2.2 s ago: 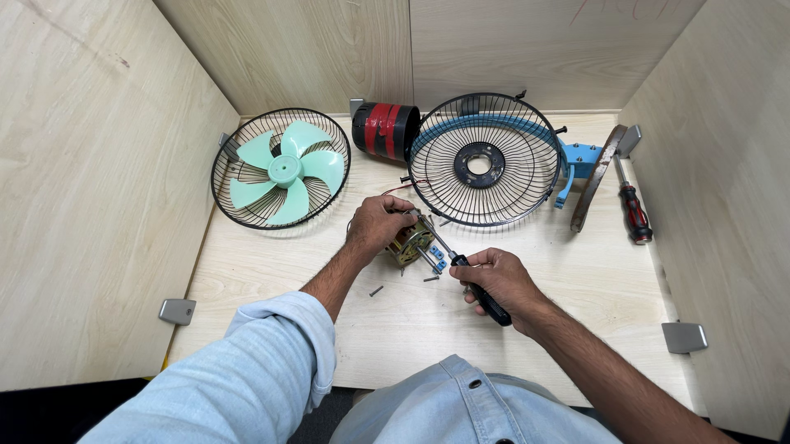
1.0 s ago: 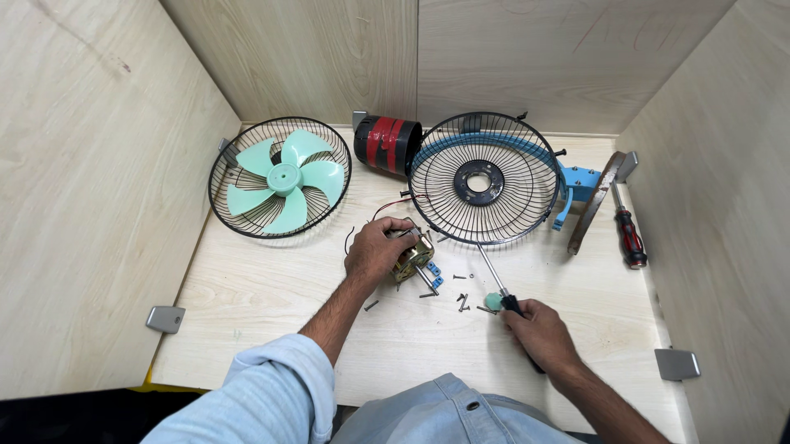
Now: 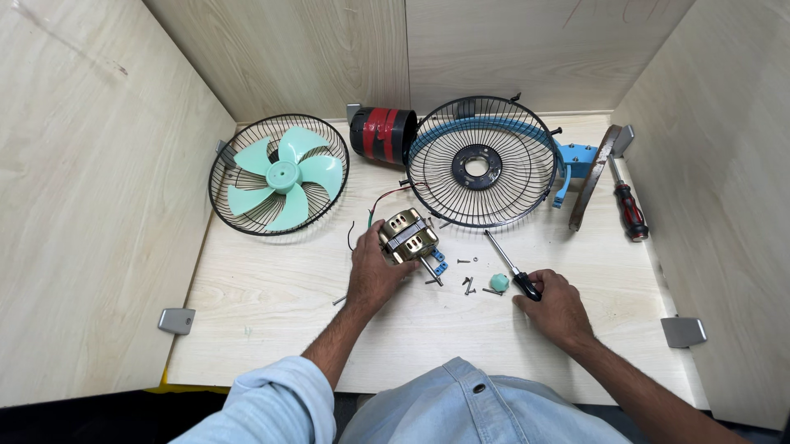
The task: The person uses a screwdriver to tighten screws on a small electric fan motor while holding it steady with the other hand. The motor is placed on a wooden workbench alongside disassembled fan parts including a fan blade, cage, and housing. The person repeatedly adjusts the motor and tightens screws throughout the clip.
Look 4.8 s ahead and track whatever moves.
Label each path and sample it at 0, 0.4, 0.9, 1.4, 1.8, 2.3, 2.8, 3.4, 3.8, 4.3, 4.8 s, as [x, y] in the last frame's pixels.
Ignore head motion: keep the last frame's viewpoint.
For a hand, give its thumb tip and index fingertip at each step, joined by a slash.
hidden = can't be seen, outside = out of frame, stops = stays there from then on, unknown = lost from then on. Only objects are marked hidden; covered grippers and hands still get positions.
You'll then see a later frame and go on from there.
small metal screw: hidden hidden [458, 290] [431, 291] [445, 276] [456, 268] [420, 242] [412, 242] [414, 242] hidden hidden
small metal nut: [475, 260] [475, 260] [475, 260] [475, 260] [475, 260] hidden hidden hidden hidden [470, 261] [458, 259]
left hand: [420, 267]/[379, 222] [366, 259]/[331, 244] [341, 309]/[340, 308] [403, 290]/[408, 291] [413, 281]/[388, 253] [407, 268]/[378, 221] [414, 265]/[396, 227] [419, 259]/[395, 228] [422, 255]/[394, 229] [414, 249]/[395, 232] [409, 243]/[390, 227]
right hand: [516, 301]/[534, 286] [538, 256]/[522, 262] [464, 297]/[459, 286] [440, 298]/[439, 289] [448, 286]/[450, 303] [466, 269]/[455, 273] [431, 249]/[429, 245] [423, 243]/[425, 246] [425, 247]/[421, 244] [472, 270]/[477, 260] [458, 264]/[469, 267]

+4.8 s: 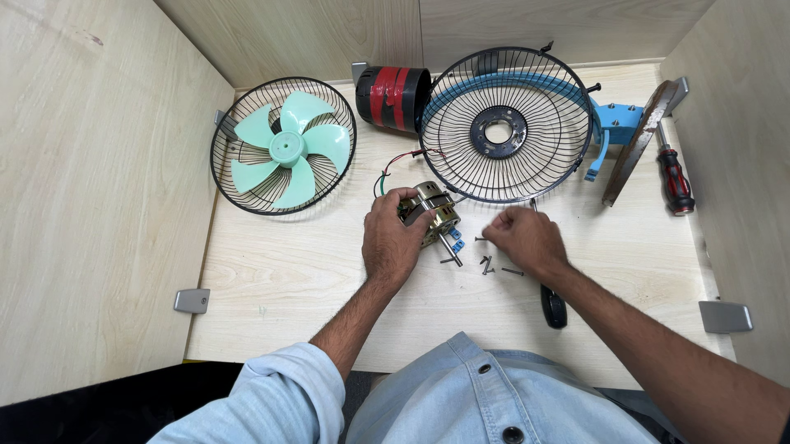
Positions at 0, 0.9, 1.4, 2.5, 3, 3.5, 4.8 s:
black-handled screwdriver: [547, 266] [547, 266] [547, 266] [508, 265] [495, 269] [497, 267] [492, 264]
right hand: [485, 236]/[496, 238] [432, 194]/[427, 195] [523, 232]/[526, 213] [509, 277]/[505, 277] [495, 279]/[493, 281] [497, 279]/[494, 282] [490, 279]/[494, 265]

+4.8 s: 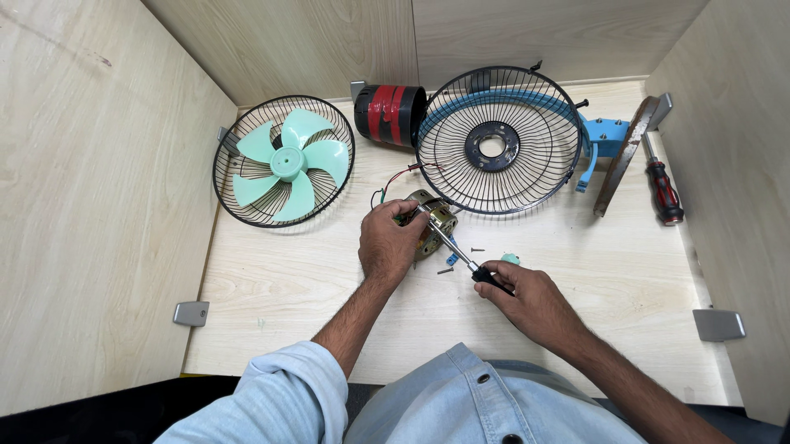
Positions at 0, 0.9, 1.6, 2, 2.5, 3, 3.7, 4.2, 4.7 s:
right hand: [480, 289]/[485, 275] [483, 273]/[476, 289] [481, 287]/[484, 271] [480, 275]/[476, 288] [486, 277]/[497, 262] [486, 266]/[493, 273] [478, 274]/[485, 272] [488, 262]/[487, 284] [483, 265]/[476, 287]

